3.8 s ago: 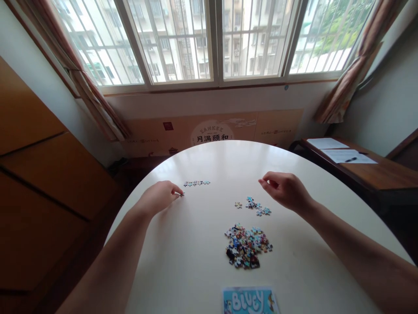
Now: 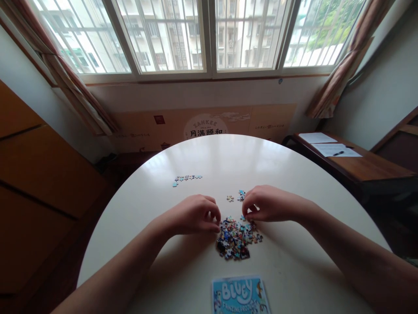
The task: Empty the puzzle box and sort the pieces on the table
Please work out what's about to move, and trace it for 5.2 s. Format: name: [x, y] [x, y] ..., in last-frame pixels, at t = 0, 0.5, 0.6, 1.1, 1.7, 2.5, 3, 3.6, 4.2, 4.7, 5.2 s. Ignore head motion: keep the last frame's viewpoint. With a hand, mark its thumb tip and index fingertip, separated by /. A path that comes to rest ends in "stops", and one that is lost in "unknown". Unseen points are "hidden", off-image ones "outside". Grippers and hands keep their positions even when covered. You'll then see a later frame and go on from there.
pale blue-grey puzzle piece: hidden [219, 226] [215, 220] [182, 199] [184, 195] [184, 193] [184, 193] [184, 193] [184, 193] [182, 191] [177, 188]
blue patterned puzzle piece: [243, 218] [239, 211] stops
left hand: [219, 232]/[220, 228] [213, 227]/[217, 227] [207, 222]/[211, 221] [180, 200]/[173, 203] [183, 196]/[185, 196] [176, 186]/[173, 187] [173, 187]/[174, 186] [175, 186]/[174, 185] [175, 185]/[174, 184] [181, 191]/[184, 190] [178, 187]/[181, 185]
right hand: [251, 216]/[247, 221] [247, 210]/[243, 214] [246, 209]/[242, 213] [242, 200]/[240, 203] [243, 194]/[242, 196] [249, 182]/[247, 182] stops

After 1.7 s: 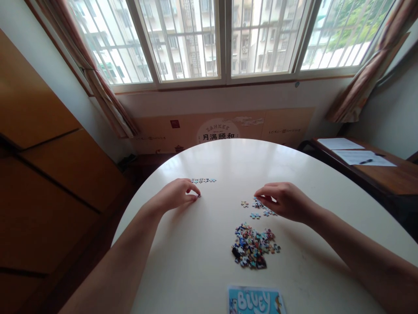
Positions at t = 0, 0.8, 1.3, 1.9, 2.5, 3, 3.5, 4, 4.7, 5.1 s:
pale blue-grey puzzle piece: [199, 196] [199, 194] [199, 194] [199, 194] [199, 194] [197, 192] [193, 189] stops
left hand: [198, 197]/[200, 197] [192, 187]/[189, 187] [189, 188]/[189, 187] [191, 187]/[189, 186] [191, 186]/[189, 185] [196, 192]/[199, 191] [193, 188]/[196, 187] [192, 183]/[194, 180] [238, 228]/[246, 224] [241, 231]/[247, 230]
right hand: [260, 199]/[257, 201] [265, 187]/[262, 187] [264, 188]/[261, 188] [264, 188]/[261, 189] [264, 189]/[260, 189] [264, 189]/[260, 189] [263, 189]/[260, 190] [264, 188]/[261, 188] [265, 212]/[253, 216] [269, 201]/[262, 205]

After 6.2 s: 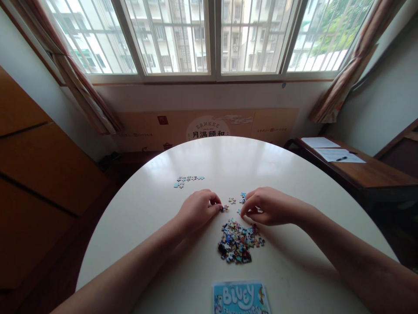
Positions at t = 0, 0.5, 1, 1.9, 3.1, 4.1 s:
pale patterned puzzle piece: hidden hidden hidden [229, 221] [203, 211] [199, 189]
cream patterned puzzle piece: hidden hidden [236, 224] [239, 212] [237, 212] [238, 205]
left hand: [220, 206]/[220, 208] [219, 214]/[224, 216] [221, 221]/[227, 222] [222, 219]/[229, 223] [200, 210]/[203, 210] [197, 189]/[200, 191]
right hand: [253, 215]/[243, 221] [245, 225]/[237, 228] [243, 227]/[238, 228] [248, 208]/[248, 211] [246, 216]/[242, 217] [254, 181]/[249, 180]

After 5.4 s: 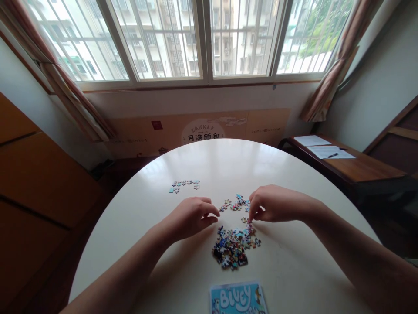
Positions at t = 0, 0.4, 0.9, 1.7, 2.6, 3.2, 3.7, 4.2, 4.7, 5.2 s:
reddish puzzle piece: hidden hidden [250, 229] [255, 229] [226, 220] [188, 197] [186, 195] [187, 189] stops
left hand: [214, 220]/[220, 221] [218, 225]/[223, 229] [218, 227]/[223, 230] [221, 226]/[226, 229] [221, 220]/[223, 224] [185, 194]/[184, 200] [184, 196]/[189, 197] [186, 190]/[190, 191] [189, 191]/[193, 189] [190, 191]/[195, 189]
right hand: [258, 217]/[248, 224] [256, 216]/[244, 222] [256, 232]/[250, 230] [264, 229]/[265, 230] [230, 221]/[231, 221] [257, 174]/[255, 174] [257, 174]/[254, 174] [256, 175]/[253, 174] stops

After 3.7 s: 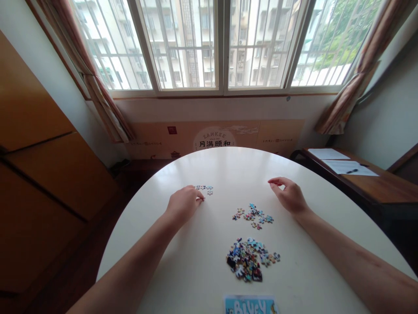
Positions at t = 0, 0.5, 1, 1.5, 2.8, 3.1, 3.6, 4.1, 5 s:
left hand: [199, 200]/[203, 201] [201, 194]/[204, 196] [204, 195]/[207, 194] [205, 196]/[209, 193] [200, 192]/[204, 190] [200, 191]/[204, 187] [205, 194]/[211, 189] [199, 194]/[206, 194] [203, 194]/[209, 190]

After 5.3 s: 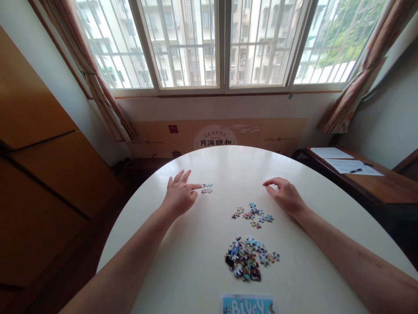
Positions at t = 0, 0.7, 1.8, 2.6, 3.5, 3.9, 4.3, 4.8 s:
blue-green puzzle piece: hidden hidden hidden [249, 238] [194, 195] stops
left hand: [193, 191]/[201, 187] [203, 186]/[205, 187] [234, 236]/[241, 235] [232, 226]/[240, 221] [195, 191]/[194, 195] [193, 189]/[195, 188] [194, 195]/[197, 196] [191, 186]/[192, 186]
right hand: [267, 187]/[263, 186] [269, 185]/[264, 185] [263, 226]/[257, 223] [256, 239]/[253, 240] [251, 199]/[249, 200] stops

